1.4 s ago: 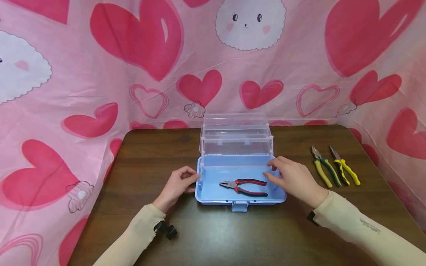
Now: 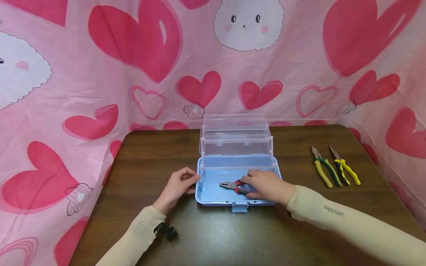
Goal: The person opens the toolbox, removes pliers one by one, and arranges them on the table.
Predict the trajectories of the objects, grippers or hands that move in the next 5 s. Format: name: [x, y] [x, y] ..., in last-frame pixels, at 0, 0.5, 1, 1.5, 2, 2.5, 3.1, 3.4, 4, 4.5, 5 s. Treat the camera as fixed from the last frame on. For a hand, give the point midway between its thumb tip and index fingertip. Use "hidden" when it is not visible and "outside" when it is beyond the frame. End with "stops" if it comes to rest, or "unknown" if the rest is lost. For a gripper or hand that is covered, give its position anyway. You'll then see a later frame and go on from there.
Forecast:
red and black handled pliers: [240, 187] [239, 187] [239, 188] [239, 188] [241, 189] [244, 188] [257, 181] [267, 171] [290, 160] [301, 160] [299, 163]
right hand: [245, 192] [245, 192] [242, 191] [242, 191] [243, 195] [246, 193] [258, 185] [268, 175] [291, 163] [305, 163] [303, 166]

